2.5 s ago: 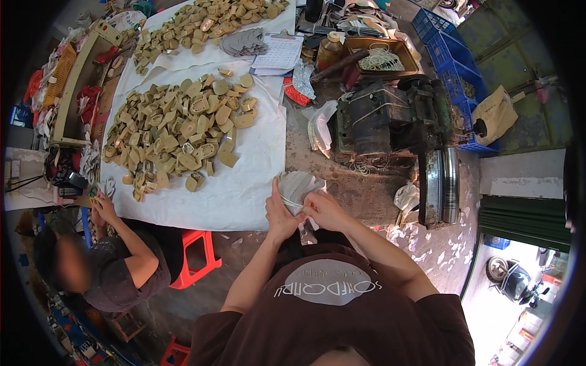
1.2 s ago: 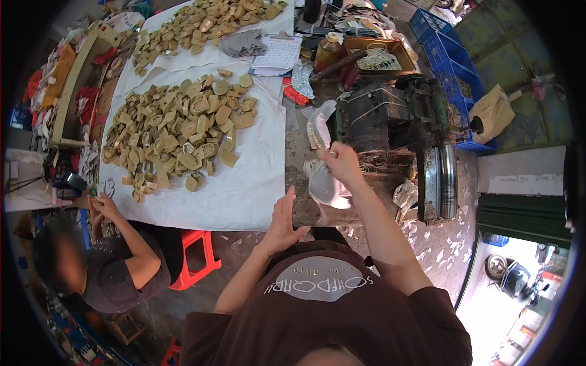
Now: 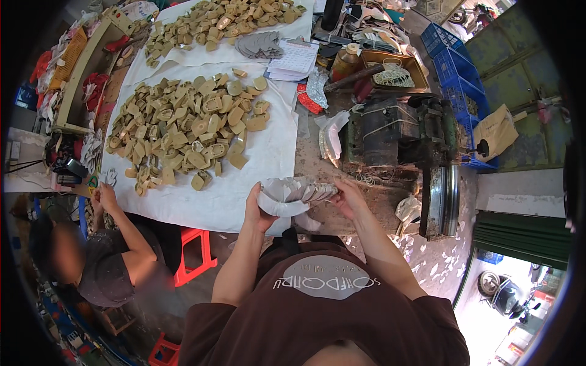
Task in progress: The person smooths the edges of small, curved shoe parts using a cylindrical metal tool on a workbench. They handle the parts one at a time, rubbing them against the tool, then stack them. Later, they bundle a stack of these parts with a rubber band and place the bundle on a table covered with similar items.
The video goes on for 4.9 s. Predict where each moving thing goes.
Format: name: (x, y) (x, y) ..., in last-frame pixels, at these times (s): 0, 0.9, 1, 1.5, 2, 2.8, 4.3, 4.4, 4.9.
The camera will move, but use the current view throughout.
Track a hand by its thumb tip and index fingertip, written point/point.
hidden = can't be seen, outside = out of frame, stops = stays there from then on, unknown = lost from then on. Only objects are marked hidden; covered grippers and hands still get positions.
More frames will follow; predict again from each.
tied bundle of grey curved shoe parts: (282, 196) (253, 196) (248, 196) (232, 196) stops
large bundle of grey curved shoe parts: (319, 192) (320, 197) (322, 197) (327, 201) (328, 196) (301, 189) (269, 220) (273, 222) (285, 223)
white tie band: hidden hidden hidden (336, 198) (355, 192) (327, 208) hidden hidden hidden
white tie band: hidden hidden hidden hidden hidden (303, 192) (272, 222) (275, 224) (288, 225)
left hand: (259, 182)/(277, 179) (269, 179)/(249, 161) (292, 188)/(279, 165) (310, 194)/(302, 186) (297, 187)/(309, 181) (275, 180)/(280, 153) (250, 222)/(245, 187) (252, 223)/(247, 184) (263, 209)/(277, 173)
right hand: (337, 177)/(338, 183) (341, 193)/(340, 201) (344, 191)/(341, 198) (350, 202)/(347, 208) (368, 191)/(366, 189) (344, 204)/(342, 212) (423, 53)/(432, 48) (418, 50)/(426, 45) (301, 224)/(298, 207)

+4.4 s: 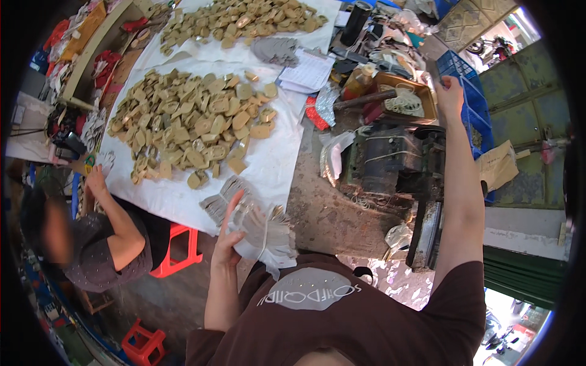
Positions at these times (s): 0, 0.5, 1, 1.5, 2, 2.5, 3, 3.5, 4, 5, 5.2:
large bundle of grey curved shoe parts: (264, 235) (275, 238) (290, 238) (300, 231) (280, 213) (243, 216) (261, 212) (294, 182) (298, 179) (290, 176) (290, 176)
white tie band: (266, 238) (278, 240) (291, 237) (293, 240) (295, 242) (357, 201) hidden hidden hidden hidden hidden
left hand: (243, 235)/(243, 193) (256, 223)/(274, 187) (272, 232)/(289, 228) (295, 221)/(300, 197) (265, 191)/(281, 187) (211, 200)/(253, 173) (245, 203)/(262, 193) (298, 181)/(273, 162) (276, 172)/(273, 151) (317, 237)/(321, 233) (317, 249)/(322, 244)
right hand: (434, 82)/(442, 78) (291, 240)/(291, 222) (299, 246)/(305, 228) (291, 248)/(307, 240) (303, 259)/(308, 257) (353, 214)/(355, 209) (432, 102)/(441, 97) (289, 211)/(303, 191) (295, 206)/(304, 204) (313, 242)/(317, 238) (319, 244)/(323, 241)

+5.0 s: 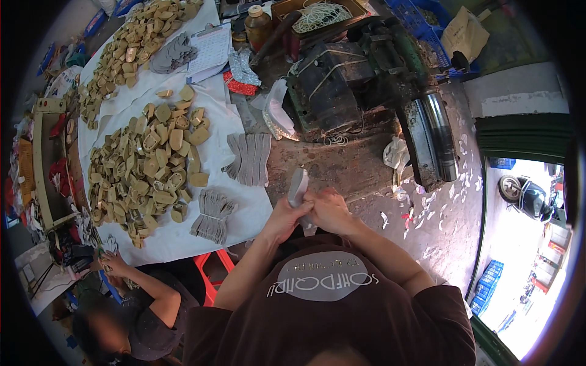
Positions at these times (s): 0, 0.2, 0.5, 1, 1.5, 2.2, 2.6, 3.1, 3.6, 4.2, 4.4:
small stack of pale curved shoe parts: (299, 190) (307, 200) (295, 209) (314, 212) (298, 198) (310, 195) (311, 194) (332, 200) (347, 203) (340, 182) (340, 182)
left hand: (308, 202)/(311, 195) (315, 214)/(319, 206) (299, 217)/(312, 202) (317, 220)/(326, 211) (297, 196)/(312, 197) (306, 197)/(318, 186) (309, 202)/(323, 189) (329, 219)/(331, 217) (316, 223)/(323, 217) (270, 185)/(270, 167) (266, 191)/(265, 172)
right hand: (309, 208)/(310, 203) (317, 207)/(319, 201) (387, 200)/(388, 196) (321, 200)/(324, 181) (324, 195)/(326, 181) (322, 220)/(325, 219) (326, 222)/(320, 220) (321, 201)/(332, 182) (337, 168)/(348, 173) (290, 174)/(294, 157) (279, 165)/(290, 147)

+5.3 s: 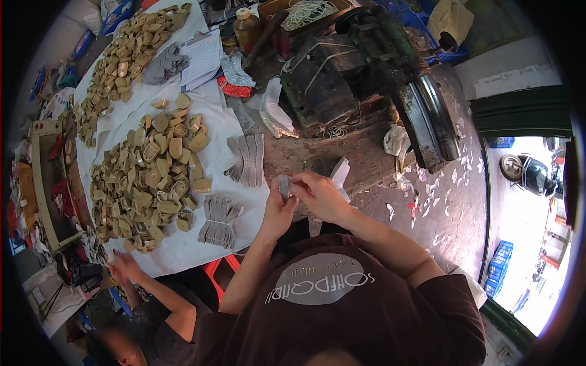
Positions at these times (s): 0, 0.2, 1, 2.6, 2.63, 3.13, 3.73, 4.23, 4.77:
small stack of pale curved shoe parts: (284, 188) (292, 188) (293, 183) (267, 153) (267, 153) (301, 189) (310, 187) (313, 190) (305, 189)
left hand: (295, 196)/(292, 176) (304, 198)/(302, 177) (280, 164)/(295, 158) (269, 173)/(270, 157) (267, 173)/(268, 156) (311, 202)/(306, 182) (311, 198)/(296, 171) (317, 202)/(301, 173) (293, 175)/(307, 172)
right hand: (296, 187)/(295, 182) (303, 187)/(304, 184) (396, 238)/(396, 233) (325, 180)/(327, 172) (324, 181)/(325, 172) (313, 191)/(315, 186) (325, 187)/(323, 184) (329, 189)/(327, 191) (324, 211)/(322, 207)

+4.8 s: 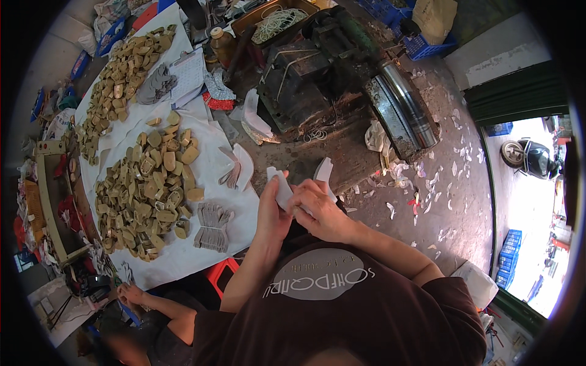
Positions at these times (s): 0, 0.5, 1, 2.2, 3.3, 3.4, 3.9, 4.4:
small stack of pale curved shoe parts: (282, 190) (277, 175) (305, 185) (276, 190) (295, 186) (296, 187) (297, 193) (298, 200)
left hand: (272, 179)/(286, 175) (283, 183)/(273, 161) (316, 202)/(302, 171) (290, 204)/(295, 186) (297, 202)/(291, 172) (296, 202)/(291, 172) (305, 203)/(306, 179) (290, 186)/(304, 175)
right hand: (299, 209)/(296, 205) (370, 218)/(365, 204) (310, 182)/(308, 165) (318, 174)/(324, 166) (305, 187)/(304, 185) (307, 187)/(306, 186) (310, 183)/(307, 178) (307, 201)/(305, 197)

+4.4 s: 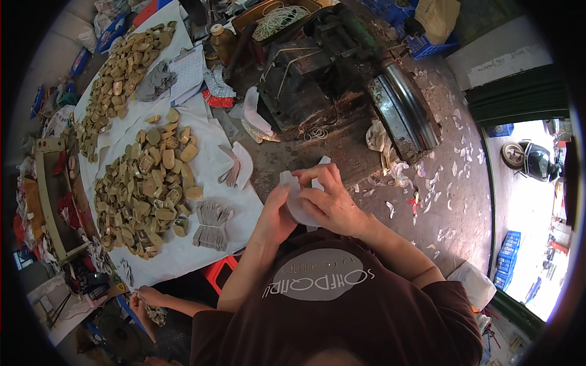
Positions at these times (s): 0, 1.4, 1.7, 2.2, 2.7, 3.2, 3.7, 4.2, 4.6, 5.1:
small stack of pale curved shoe parts: (323, 164) (323, 178) (307, 165) (285, 154) stops
small stack of pale curved shoe parts: hidden hidden hidden hidden (245, 160) (275, 191) (266, 178) (283, 184) (289, 181) (284, 192)
left hand: (289, 185)/(303, 174) (317, 182)/(314, 177) (307, 173)/(308, 165) (288, 169)/(275, 160) (256, 183)/(245, 163) (260, 207)/(265, 185) (272, 185)/(267, 158) (289, 203)/(283, 161) (287, 197)/(282, 159) (278, 170)/(289, 162)
right hand: (306, 201)/(304, 197) (326, 178)/(326, 174) (312, 171)/(313, 161) (294, 161)/(301, 150) (307, 163)/(314, 145) (293, 194)/(286, 168) (287, 196)/(284, 184) (295, 186)/(295, 183) (300, 182)/(299, 181) (296, 193)/(293, 188)

